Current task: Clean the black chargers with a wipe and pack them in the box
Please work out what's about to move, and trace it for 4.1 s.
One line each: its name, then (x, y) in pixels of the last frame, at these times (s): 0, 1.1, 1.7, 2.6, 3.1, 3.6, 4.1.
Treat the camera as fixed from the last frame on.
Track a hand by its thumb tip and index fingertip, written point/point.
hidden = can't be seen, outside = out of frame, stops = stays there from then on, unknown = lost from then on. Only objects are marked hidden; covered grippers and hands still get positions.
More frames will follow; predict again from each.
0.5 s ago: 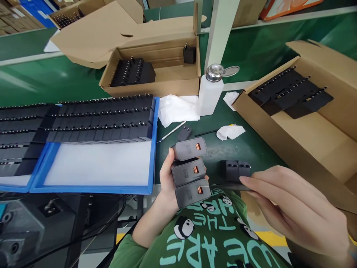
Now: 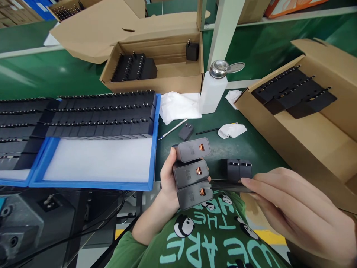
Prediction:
stack of three black chargers: (192, 173) (191, 170) (191, 166) (195, 164) (199, 164) (201, 166) (184, 167)
white cleaning wipe: (232, 131) (232, 131) (229, 128) (206, 159) (244, 135) (194, 162) (245, 145)
black tweezers: (228, 185) (238, 176) (243, 153) (247, 138) stops
left hand: (171, 148)/(196, 159) (171, 147)/(198, 155) (174, 143)/(200, 148) (183, 140)/(197, 144) (188, 140)/(208, 152) (191, 142)/(205, 155) (175, 141)/(200, 148)
right hand: (258, 192)/(243, 182) (260, 177)/(250, 171) (238, 137)/(234, 129) (214, 165)/(216, 173) (248, 126)/(251, 139) (226, 162)/(209, 173) (262, 150)/(248, 148)

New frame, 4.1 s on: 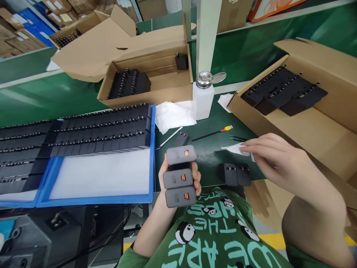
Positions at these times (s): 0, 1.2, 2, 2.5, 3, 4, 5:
stack of three black chargers: (180, 177) (201, 145) (288, 119) (280, 116) stops
pair of black chargers: (237, 175) (237, 175) (237, 175) (241, 177) (197, 159) (189, 154) (190, 152)
white cleaning wipe: (237, 150) (230, 150) (230, 150) (230, 150) (224, 149) (220, 174) (195, 163)
right hand: (254, 154)/(240, 153) (192, 168)/(180, 145) (284, 119)/(287, 113) (290, 121)/(347, 88) (235, 158)/(229, 151) (226, 176)/(217, 181) (203, 181)/(185, 171)

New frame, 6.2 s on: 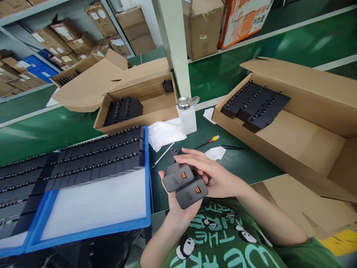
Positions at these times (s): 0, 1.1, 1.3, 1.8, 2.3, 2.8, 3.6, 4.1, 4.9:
pair of black chargers: (185, 185) (246, 107) (245, 107) (249, 118) hidden hidden hidden hidden hidden
group of three black chargers: hidden hidden hidden hidden (106, 174) (101, 175) (137, 234) (186, 201) (196, 187)
group of three black chargers: hidden hidden hidden hidden (132, 165) (130, 165) (198, 178) (229, 177) (221, 182)
left hand: (161, 169)/(191, 172) (241, 111)/(234, 105) (239, 111)/(232, 105) (244, 128)/(236, 114) (115, 183)/(95, 160) (108, 175)/(107, 164) (147, 243)/(136, 216) (201, 207)/(190, 187) (207, 198)/(194, 174)
right hand: (191, 183)/(176, 161) (238, 116)/(238, 109) (239, 117)/(239, 109) (263, 132)/(259, 124) (154, 180)/(144, 157) (120, 176)/(121, 160) (188, 184)/(192, 167) (216, 194)/(217, 163) (224, 211)/(213, 165)

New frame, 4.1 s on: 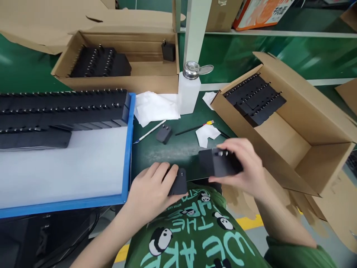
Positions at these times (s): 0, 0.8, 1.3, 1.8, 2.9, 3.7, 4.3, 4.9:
white cleaning wipe: (207, 135) (207, 135) (204, 134) (210, 138) (215, 90) (215, 88) (211, 123) (163, 161)
group of three black chargers: (170, 181) (183, 169) (178, 169) (178, 170) (175, 169) stops
group of three black chargers: (219, 162) (210, 166) (213, 165) stops
white bottle with metal pump cap: (189, 90) (189, 90) (189, 90) (189, 90) (213, 50) (205, 37) (185, 98) (185, 94)
left hand: (185, 188)/(177, 168) (193, 180)/(184, 155) (175, 187)/(167, 153) (178, 182)/(173, 150) (202, 72)/(210, 48) (192, 48)/(214, 25) (191, 106)/(183, 83) (204, 186)/(220, 179)
right hand: (205, 177)/(213, 147) (212, 193)/(207, 149) (203, 134)/(205, 134) (207, 141)/(208, 138) (220, 74)/(214, 74) (223, 60)/(215, 63) (209, 120)/(206, 117) (164, 159)/(167, 165)

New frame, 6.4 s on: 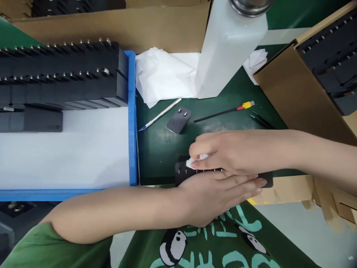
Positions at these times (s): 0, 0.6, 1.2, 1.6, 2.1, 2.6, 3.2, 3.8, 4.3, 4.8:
white cleaning wipe: (195, 161) (178, 157) (246, 154) (244, 154) (238, 156) (355, 175) (265, 142) (266, 158) (285, 155) (325, 174)
left hand: (220, 210)/(254, 191) (220, 209)/(256, 190) (220, 209)/(255, 189) (222, 212)/(256, 189) (220, 211)/(257, 189) (252, 216)/(279, 203) (272, 225)/(276, 203) (254, 205)/(270, 189) (255, 206)/(270, 189) (241, 210)/(277, 184)
right hand: (192, 163)/(213, 165) (182, 162)/(192, 168) (252, 159)/(235, 174) (255, 160)/(244, 175) (249, 161)/(240, 173) (353, 180)/outside (273, 144)/(268, 137) (279, 162)/(265, 166) (293, 158)/(275, 169) (315, 183)/(344, 175)

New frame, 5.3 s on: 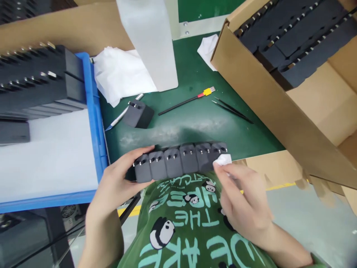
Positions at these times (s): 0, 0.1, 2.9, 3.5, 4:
white cleaning wipe: (223, 160) (197, 164) (180, 175) (161, 179) (195, 172)
group of three black chargers: (158, 165) (158, 165) (159, 164) (162, 163) (168, 162)
left hand: (156, 174)/(151, 149) (156, 175)/(151, 151) (155, 176)/(151, 145) (159, 170)/(165, 150) (181, 171)/(181, 147)
right hand: (225, 179)/(212, 167) (202, 184)/(190, 173) (188, 189)/(177, 187) (163, 198)/(162, 197) (207, 196)/(191, 184)

